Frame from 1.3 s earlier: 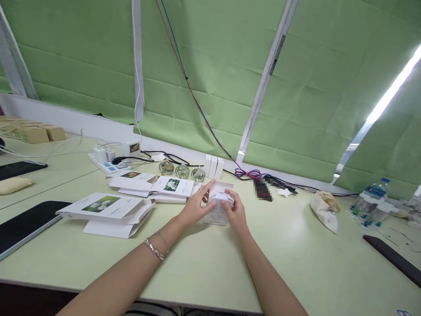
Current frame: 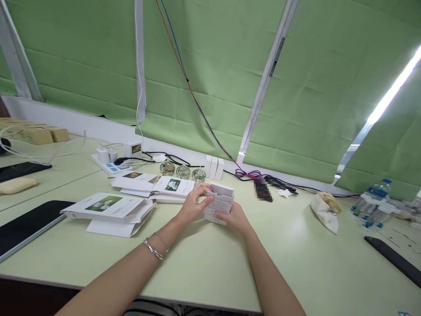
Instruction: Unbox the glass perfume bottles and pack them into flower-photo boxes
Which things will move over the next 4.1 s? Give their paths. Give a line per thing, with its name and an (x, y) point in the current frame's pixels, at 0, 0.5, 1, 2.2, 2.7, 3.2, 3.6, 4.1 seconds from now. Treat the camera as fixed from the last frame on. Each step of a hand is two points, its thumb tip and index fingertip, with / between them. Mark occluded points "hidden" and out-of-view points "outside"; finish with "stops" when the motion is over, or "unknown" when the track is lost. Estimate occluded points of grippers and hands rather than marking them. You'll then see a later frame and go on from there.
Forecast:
white perfume carton with flower photo: (218, 205) (225, 199) (217, 208) (226, 217) (235, 205) (242, 195) (233, 202) (239, 202)
white cardboard insert: (223, 198) (224, 199) (215, 209) hidden (220, 216) (219, 217) (220, 219) (222, 212)
round glass perfume bottle: hidden (224, 199) hidden hidden hidden hidden hidden (218, 217)
left hand: (214, 195)/(211, 198) (214, 199)/(214, 202) (206, 201)/(212, 207) (213, 221)/(214, 221) (204, 220)/(204, 219) (204, 224)/(203, 219) (204, 225)/(203, 218) (209, 209)/(208, 207)
right hand: (215, 213)/(216, 201) (228, 213)/(227, 201) (213, 232)/(216, 194) (233, 238)/(229, 208) unknown

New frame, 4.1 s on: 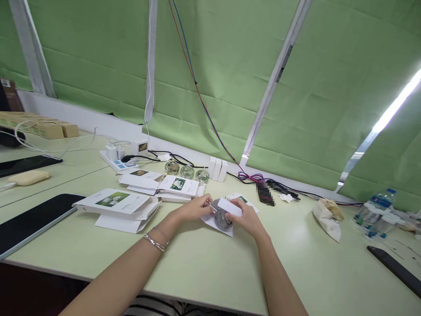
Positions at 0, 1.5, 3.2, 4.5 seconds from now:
white cardboard insert: (225, 213) (224, 205) (208, 198) (208, 198)
left hand: (213, 210)/(212, 208) (217, 211)/(214, 208) (224, 233)/(222, 224) (214, 180)/(216, 173)
right hand: (226, 214)/(229, 204) (211, 235)/(213, 213) (291, 155)/(278, 160) (225, 235)/(226, 226)

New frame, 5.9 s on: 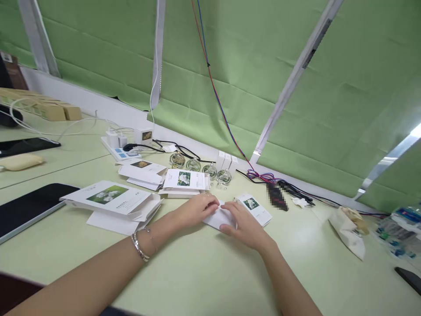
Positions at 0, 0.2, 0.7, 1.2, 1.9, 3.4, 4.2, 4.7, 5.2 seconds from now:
white perfume carton with flower photo: (255, 209) (248, 207) (232, 199) (255, 204) (243, 197) (249, 199) (225, 223) (233, 214) (239, 207)
white cardboard insert: (220, 218) (223, 218) (225, 224) (225, 224) (225, 224) (215, 235) (184, 242) (224, 239) (226, 235)
left hand: (216, 206)/(219, 210) (216, 207)/(218, 210) (221, 207)/(224, 193) (228, 224)/(234, 198) (221, 208)/(222, 201) (219, 260)/(213, 236) (188, 257)/(183, 235) (234, 252)/(223, 232) (229, 221)/(227, 206)
right hand: (224, 221)/(222, 208) (242, 208)/(246, 197) (236, 216)/(248, 187) (257, 207)/(247, 191) (249, 203)/(237, 195) (256, 198)/(255, 198) (235, 210)/(236, 208) unknown

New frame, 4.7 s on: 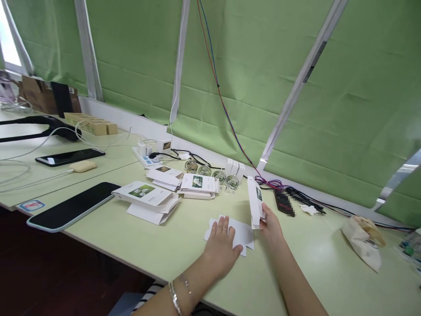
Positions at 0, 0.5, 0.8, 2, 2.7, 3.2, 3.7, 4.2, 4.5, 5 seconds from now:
white perfume carton with flower photo: (239, 212) (245, 206) (241, 209) (239, 210) (260, 200) (259, 200) (257, 202) (255, 204) stops
white cardboard insert: (232, 234) (234, 231) (233, 230) (233, 230) (243, 233) (235, 229) stops
flattened flower-photo carton: (198, 183) (198, 183) (202, 184) (198, 191) (201, 184) (200, 189) (203, 191) (196, 189) (196, 188) (202, 189)
left hand: (240, 245)/(231, 228) (236, 218)/(234, 206) (212, 191)/(206, 177) (211, 199)/(205, 186) (244, 230)/(247, 214) (213, 192)/(209, 182) (224, 184)/(223, 177) (224, 188)/(223, 184) (223, 185)/(221, 182) (190, 205)/(200, 191)

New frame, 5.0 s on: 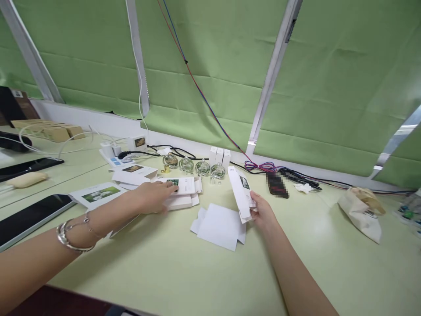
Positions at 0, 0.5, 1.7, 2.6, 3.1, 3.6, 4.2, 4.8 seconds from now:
white perfume carton with flower photo: (241, 194) (251, 199) (166, 221) (158, 219) (153, 217) stops
white cardboard insert: (219, 226) (226, 228) (154, 246) (135, 248) (120, 249) stops
white perfume carton with printed text: (226, 159) (226, 159) (220, 158) (229, 152) (233, 235) (226, 237) (220, 215) (218, 219)
left hand: (162, 208)/(176, 190) (215, 252)/(227, 226) (148, 262)/(164, 235) unknown
right hand: (248, 193)/(250, 194) (254, 190)/(258, 191) (210, 161)/(209, 157) (220, 154)/(216, 137) (236, 272)/(221, 206) (243, 267)/(222, 203) (224, 216)/(226, 206) (231, 210)/(231, 205)

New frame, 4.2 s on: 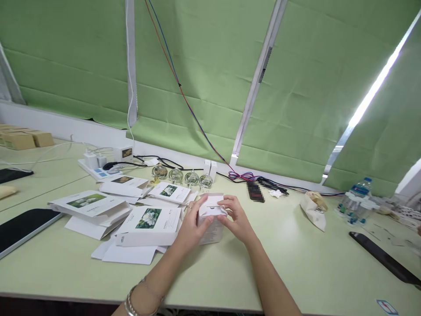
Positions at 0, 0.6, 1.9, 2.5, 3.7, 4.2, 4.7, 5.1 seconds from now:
white perfume carton with printed text: (211, 220) (209, 224) (216, 227) (218, 224) (229, 218) (245, 211) (250, 214) (250, 214)
white cardboard insert: hidden (212, 212) (215, 215) (225, 206) (216, 189) (213, 195) (216, 209) (221, 211)
left hand: (212, 214)/(209, 198) (197, 208)/(199, 207) (217, 239)/(214, 220) (216, 235)/(216, 213) (220, 196)/(218, 198) (215, 199)/(211, 197) (220, 216)/(206, 202) (207, 202)/(211, 205)
right hand: (217, 217)/(218, 209) (222, 212)/(222, 209) (221, 215)/(221, 213) (234, 186)/(236, 196) (228, 198)/(238, 181) (244, 216)/(252, 203) (221, 220)/(223, 205) (224, 223)/(228, 203)

